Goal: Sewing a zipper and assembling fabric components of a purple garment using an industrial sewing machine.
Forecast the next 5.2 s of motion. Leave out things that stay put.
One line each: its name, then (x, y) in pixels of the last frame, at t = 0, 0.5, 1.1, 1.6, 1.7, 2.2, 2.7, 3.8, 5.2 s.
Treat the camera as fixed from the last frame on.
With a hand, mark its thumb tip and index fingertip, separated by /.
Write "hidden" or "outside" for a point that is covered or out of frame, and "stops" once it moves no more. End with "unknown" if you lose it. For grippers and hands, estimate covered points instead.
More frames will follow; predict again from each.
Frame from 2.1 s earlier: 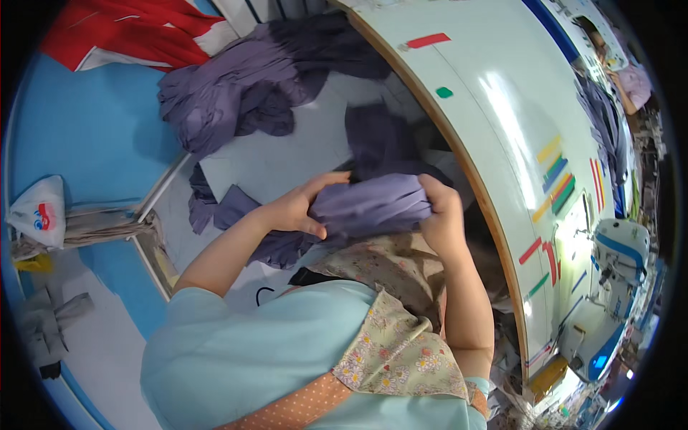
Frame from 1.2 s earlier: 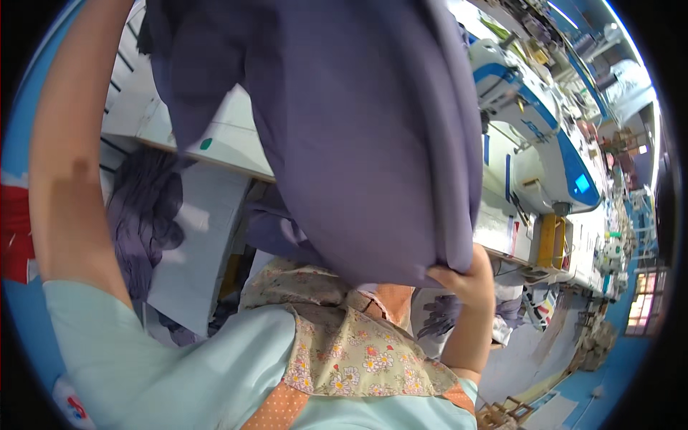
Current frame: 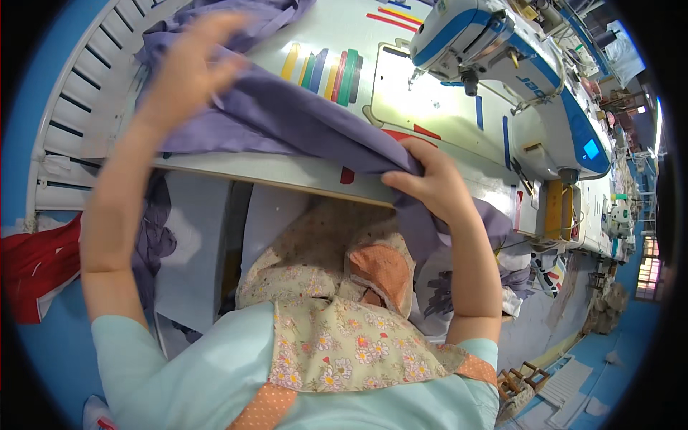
purple fabric garment: (274, 113) (278, 129) (286, 140) (297, 120) (293, 145) (290, 153) (283, 165) (269, 112) (283, 103)
left hand: (225, 62)/(233, 20) (221, 143)/(226, 127) (204, 99)/(208, 77) (285, 150)/(299, 136) (265, 135)/(276, 126) (265, 104)/(273, 85) (314, 120)/(337, 90) (363, 144)/(386, 117) (371, 127)/(400, 112)
right hand: (381, 184)/(386, 155) (425, 182)/(426, 169) (392, 117)/(400, 107) (408, 168)/(410, 143) (425, 165)/(419, 146) (390, 128)/(387, 130) (429, 181)/(422, 171) (403, 219)/(410, 201) (386, 184)/(385, 149)

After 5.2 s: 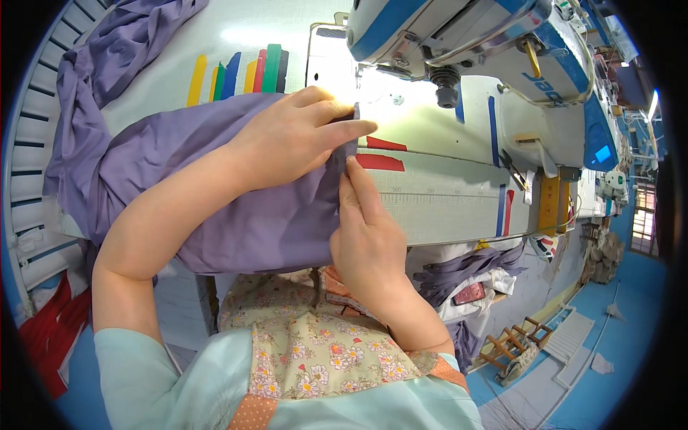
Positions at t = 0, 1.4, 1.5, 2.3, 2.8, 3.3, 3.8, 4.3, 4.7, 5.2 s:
purple fabric garment: (210, 140) (205, 142) (205, 142) (191, 147) (210, 131) (218, 117) (216, 122) (212, 146) (216, 153) (217, 135)
left hand: (326, 145)/(362, 123) (327, 121)/(340, 102) (327, 121)/(340, 102) (306, 143)/(336, 115) (330, 135)/(360, 111) (340, 122)/(370, 102) (336, 139)/(362, 115) (334, 160)/(354, 141) (333, 200)/(352, 160) (314, 212)/(348, 165)
right hand: (350, 216)/(346, 174) (351, 251)/(328, 198) (351, 251)/(327, 198) (347, 247)/(329, 199) (366, 240)/(350, 190) (373, 226)/(357, 180) (362, 236)/(364, 187) (339, 283)/(355, 282) (333, 296)/(347, 297) (411, 249)/(413, 244)

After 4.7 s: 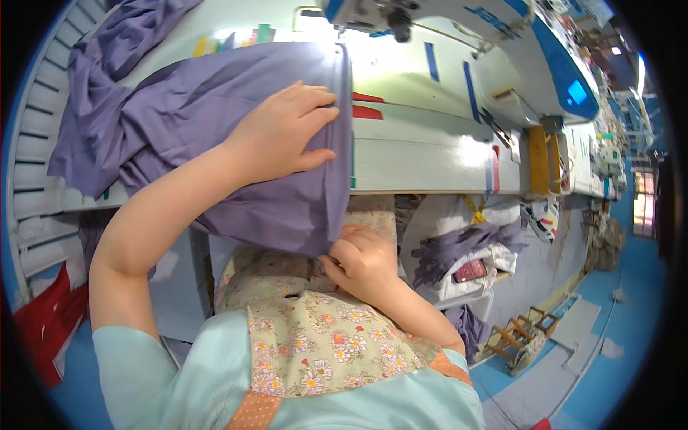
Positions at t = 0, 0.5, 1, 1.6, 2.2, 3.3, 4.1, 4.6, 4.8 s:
purple fabric garment: (210, 118) (211, 103) (202, 106) (201, 119) (201, 119) (206, 104) (210, 112) stops
purple zipper: hidden hidden hidden (421, 252) (307, 228) (342, 166) (342, 158) (351, 159) (352, 158)
left hand: (318, 152)/(333, 112) (300, 166)/(328, 115) (300, 162)/(329, 116) (386, 259)/(404, 238) (264, 198)/(264, 190) (317, 108)/(341, 78) (306, 113)/(325, 89) stops
right hand: (324, 257)/(338, 254) (405, 221)/(406, 216) (469, 230)/(476, 221) (458, 270)/(451, 246) (357, 217)/(336, 211) (357, 107)/(343, 85) (351, 90)/(335, 75) (364, 85)/(346, 72) (361, 84)/(344, 70)

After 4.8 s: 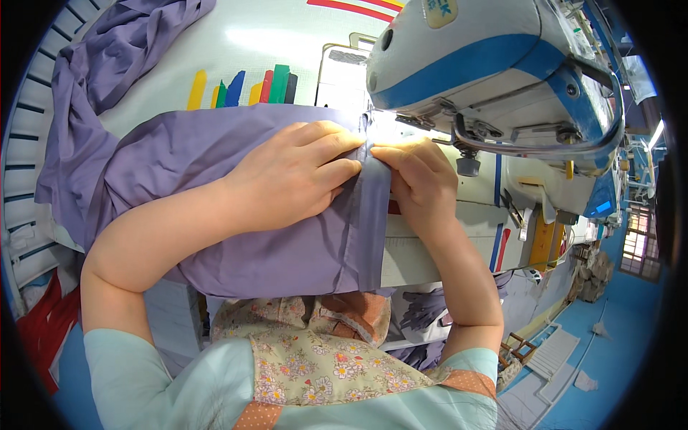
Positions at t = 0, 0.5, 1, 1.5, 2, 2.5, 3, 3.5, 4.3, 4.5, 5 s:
purple fabric garment: (210, 161) (209, 160) (211, 155) (212, 156) (210, 157) (211, 154) (212, 152) (209, 154) (220, 197) (220, 197) (243, 248)
purple zipper: (369, 256) (368, 257) (370, 255) (370, 256) (372, 256) (374, 255) (372, 253) (372, 253) (325, 303) (132, 257) (135, 251)
right hand: (390, 164)/(376, 149) (381, 167)/(368, 151) (375, 166)/(362, 152) (376, 172)/(364, 154) (377, 169)/(365, 153) (376, 174)/(366, 149) (380, 182)/(367, 153) (379, 188)/(368, 157) (338, 372)/(333, 382) (351, 309)/(352, 293) (303, 342)/(300, 334)

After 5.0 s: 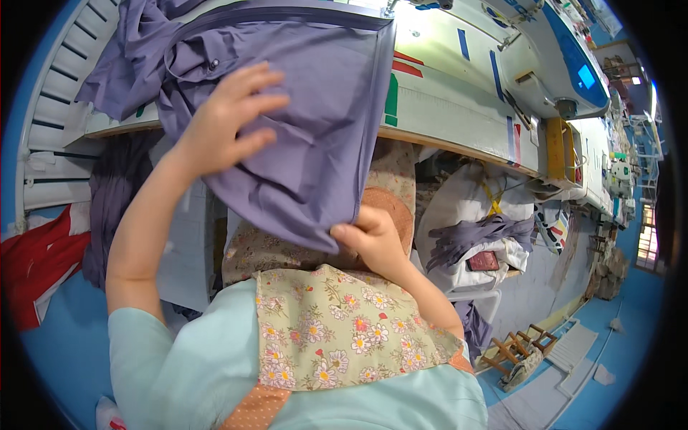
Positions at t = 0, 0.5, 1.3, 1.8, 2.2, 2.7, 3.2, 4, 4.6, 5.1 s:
purple fabric garment: (279, 118) (260, 105) (264, 77) (270, 77) (279, 91) (272, 74) (256, 90) (262, 67) (267, 66) (270, 48)
purple zipper: (220, 16) (220, 16) (220, 16) (220, 16) outside (329, 72) (374, 168) (376, 145) (387, 133) (394, 94)
left hand: (272, 144)/(283, 104) (343, 234)/(337, 219) (301, 153)/(308, 134) (266, 120)/(277, 104) (333, 21)/outside (300, 139)/(289, 123) (340, 255)/(336, 251) (292, 124)/(311, 102) (349, 124)/(380, 110) (350, 102)/(378, 94)
right hand: (329, 223)/(326, 220) (328, 257)/(341, 254) (357, 219)/(355, 198) (368, 217)/(362, 201) (366, 206)/(358, 190) (363, 214)/(358, 197) (356, 214)/(358, 205) (370, 207)/(371, 189) (368, 210)/(367, 197) (376, 180)/(376, 164)

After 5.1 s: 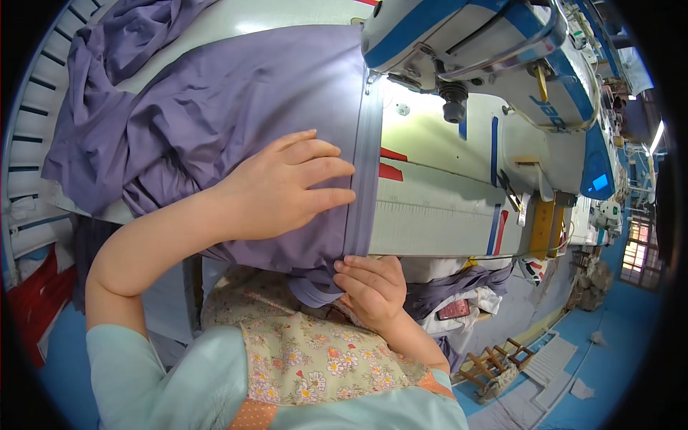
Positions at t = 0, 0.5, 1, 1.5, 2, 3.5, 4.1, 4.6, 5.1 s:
purple fabric garment: (226, 129) (224, 98) (251, 113) (248, 109) (222, 160) (231, 156) (234, 159) (230, 165) (224, 159)
purple zipper: (362, 215) (367, 155) (371, 127) (371, 123) (351, 135) (344, 149) stops
left hand: (315, 209)/(347, 202) (314, 142)/(351, 140) (335, 66)/(353, 49) (218, 201)/(234, 155) (246, 273)/(254, 269) (328, 257)/(337, 246) (321, 257)/(332, 245) (327, 261)/(336, 250) (324, 264)/(336, 259)
right hand: (340, 286)/(339, 277) (355, 242)/(350, 225) (368, 173)/(363, 160) (388, 167)/(374, 138) (343, 197)/(358, 137) (351, 273)/(362, 280) (341, 280)/(338, 279) (350, 284)/(348, 280) (341, 283)/(336, 268)

